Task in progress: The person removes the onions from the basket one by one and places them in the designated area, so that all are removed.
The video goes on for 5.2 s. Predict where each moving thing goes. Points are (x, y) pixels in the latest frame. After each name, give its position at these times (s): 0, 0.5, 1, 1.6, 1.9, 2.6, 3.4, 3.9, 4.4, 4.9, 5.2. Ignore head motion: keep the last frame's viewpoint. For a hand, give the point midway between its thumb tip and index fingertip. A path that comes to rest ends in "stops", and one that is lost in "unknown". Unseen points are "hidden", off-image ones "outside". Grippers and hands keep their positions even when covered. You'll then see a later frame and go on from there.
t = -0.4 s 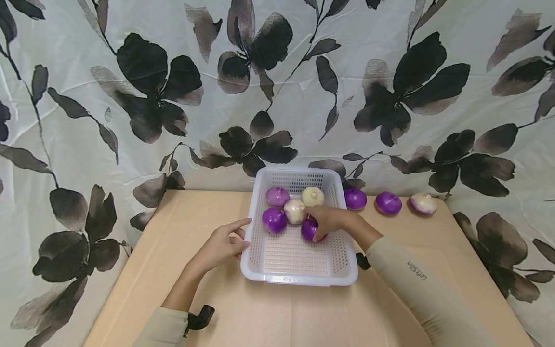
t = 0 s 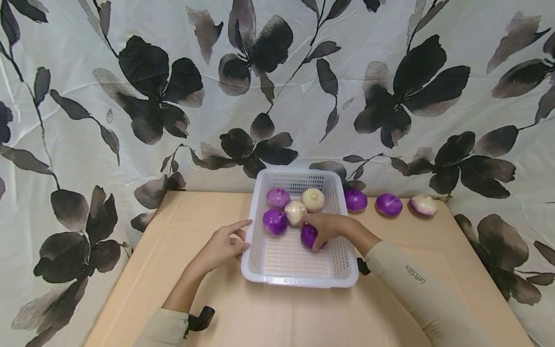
dark purple onion: (312, 236) (310, 236) (318, 230) (338, 218) (353, 210) (369, 221) (362, 226) stops
right hand: (306, 241) (305, 240) (311, 232) (330, 219) (345, 211) (364, 219) (359, 223) (356, 224) (355, 224) (358, 222) (362, 212)

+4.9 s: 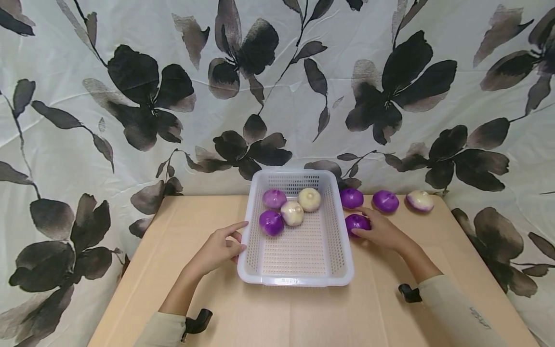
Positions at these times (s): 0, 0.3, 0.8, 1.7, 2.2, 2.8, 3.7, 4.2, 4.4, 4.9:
bright purple onion: (271, 223) (271, 223) (271, 223) (271, 223) (271, 223) (271, 223) (270, 230) (273, 225) (276, 222) (291, 207)
right hand: (354, 220) (358, 210) (329, 194) (280, 205) (266, 216) (263, 224) (262, 234) (265, 228) (267, 224) (282, 209)

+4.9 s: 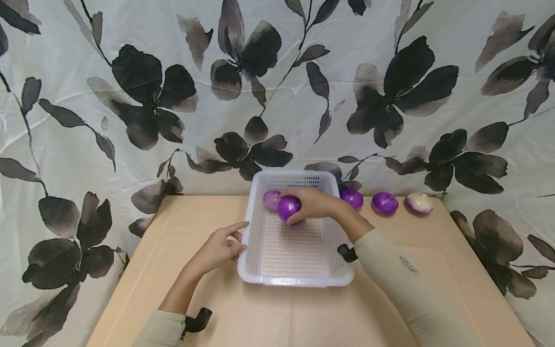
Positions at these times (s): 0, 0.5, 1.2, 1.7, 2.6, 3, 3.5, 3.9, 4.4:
bright purple onion: (290, 209) (321, 204) (367, 204) (388, 217) (393, 229) stops
right hand: (281, 211) (311, 204) (361, 201) (382, 214) (391, 225) (391, 225) (391, 225) (396, 221) (386, 205)

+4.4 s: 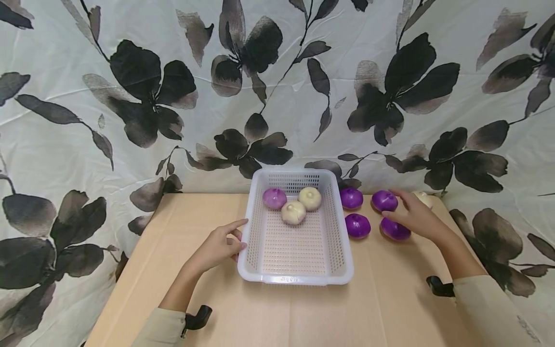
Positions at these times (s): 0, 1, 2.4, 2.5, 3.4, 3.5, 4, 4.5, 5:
white onion with purple base: (293, 213) (293, 213) (293, 213) (293, 213) (292, 218) (292, 219) (291, 221) (294, 213) (304, 204)
right hand: (386, 202) (326, 187) (288, 201) (287, 202) (283, 218) (282, 219) (282, 220) (287, 213) (295, 204)

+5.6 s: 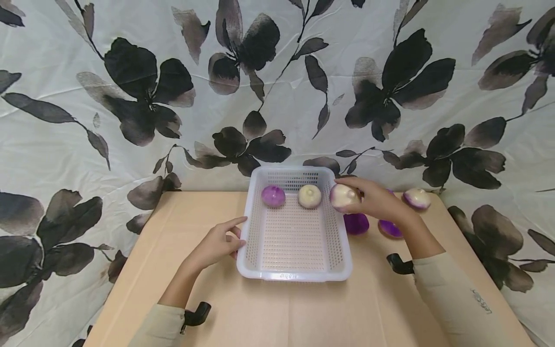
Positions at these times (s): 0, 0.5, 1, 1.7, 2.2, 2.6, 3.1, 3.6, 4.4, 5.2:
white onion with purple base: (345, 198) (384, 196) (414, 201) (428, 217) (427, 222) stops
right hand: (337, 195) (379, 192) (409, 195) (427, 209) (431, 217) (433, 217) (433, 216) (436, 211) (390, 185) (326, 175)

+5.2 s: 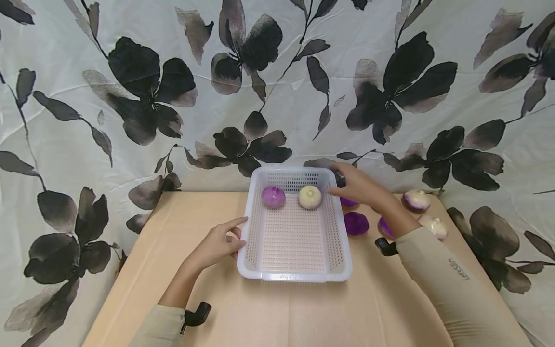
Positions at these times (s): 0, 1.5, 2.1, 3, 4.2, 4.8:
pale yellow onion: (310, 198) (308, 197) (304, 199) (304, 196) (334, 178) (366, 207)
right hand: (327, 177) (304, 190) (298, 196) (299, 191) (325, 174) (359, 203)

